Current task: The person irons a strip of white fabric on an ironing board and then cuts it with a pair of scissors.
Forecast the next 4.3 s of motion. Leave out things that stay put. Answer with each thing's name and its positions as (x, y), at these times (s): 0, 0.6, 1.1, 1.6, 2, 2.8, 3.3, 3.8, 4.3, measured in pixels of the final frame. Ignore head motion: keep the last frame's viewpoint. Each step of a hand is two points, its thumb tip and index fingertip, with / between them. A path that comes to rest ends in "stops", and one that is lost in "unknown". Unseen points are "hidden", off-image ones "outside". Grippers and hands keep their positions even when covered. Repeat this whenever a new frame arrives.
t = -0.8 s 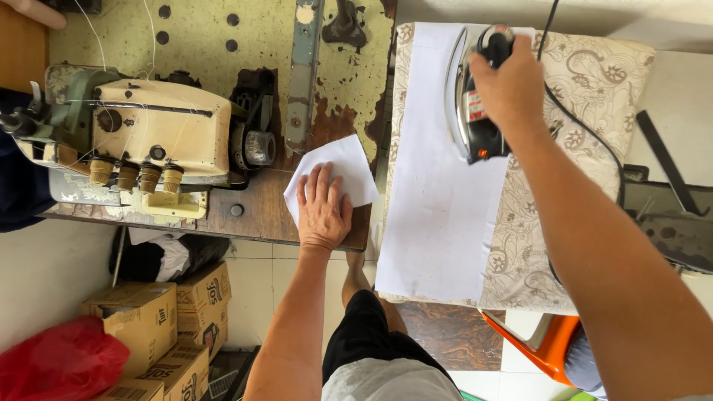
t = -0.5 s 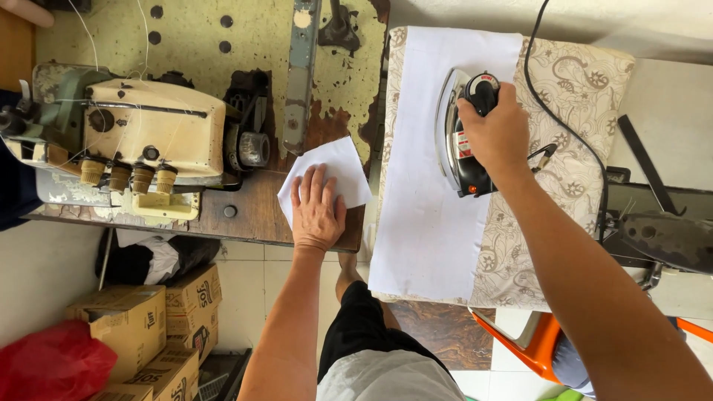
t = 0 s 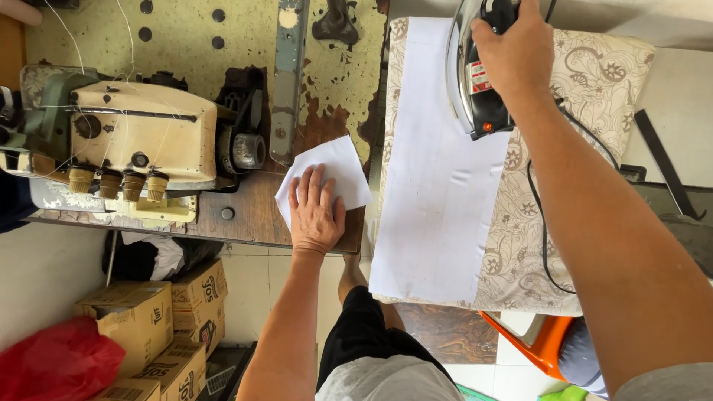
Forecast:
black and chrome clothes iron: (483, 69) (475, 137) (484, 78) (478, 126) (484, 88) (480, 78) (449, 215) (449, 225) (465, 115)
left hand: (339, 200)/(332, 182) (340, 201)/(332, 183) (340, 200)/(333, 182) (339, 201)/(332, 183) (340, 200)/(333, 182) (338, 197)/(333, 177) (432, 85)/(435, 66) (437, 79)/(441, 61) (412, 64)/(421, 47)
right hand: (477, 24)/(504, 20) (463, 104)/(496, 99) (480, 32)/(509, 38) (471, 91)/(497, 90) (481, 45)/(502, 43) (466, 37)/(503, 27) (433, 212)/(464, 202) (434, 224)/(463, 214) (455, 90)/(485, 84)

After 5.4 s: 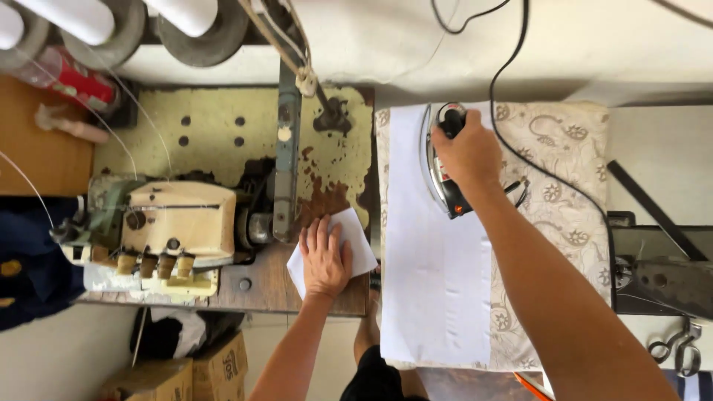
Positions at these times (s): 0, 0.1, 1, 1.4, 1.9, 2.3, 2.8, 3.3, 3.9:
black and chrome clothes iron: (451, 159) (449, 162) (450, 159) (450, 156) (450, 157) (451, 159) (453, 181) (455, 188) (454, 165)
left hand: (348, 244)/(339, 228) (347, 245)/(338, 228) (347, 245)/(338, 228) (350, 244)/(340, 226) (349, 244)/(340, 227) (349, 244)/(341, 227) (349, 245)/(340, 227) (348, 244)/(339, 227) (355, 316)/(351, 301)
right hand: (431, 133)/(461, 128) (433, 133)/(460, 127) (433, 131)/(460, 125) (439, 127)/(460, 125) (438, 128)/(458, 128) (439, 128)/(460, 129) (432, 161)/(460, 151) (429, 170)/(460, 158) (439, 138)/(463, 134)

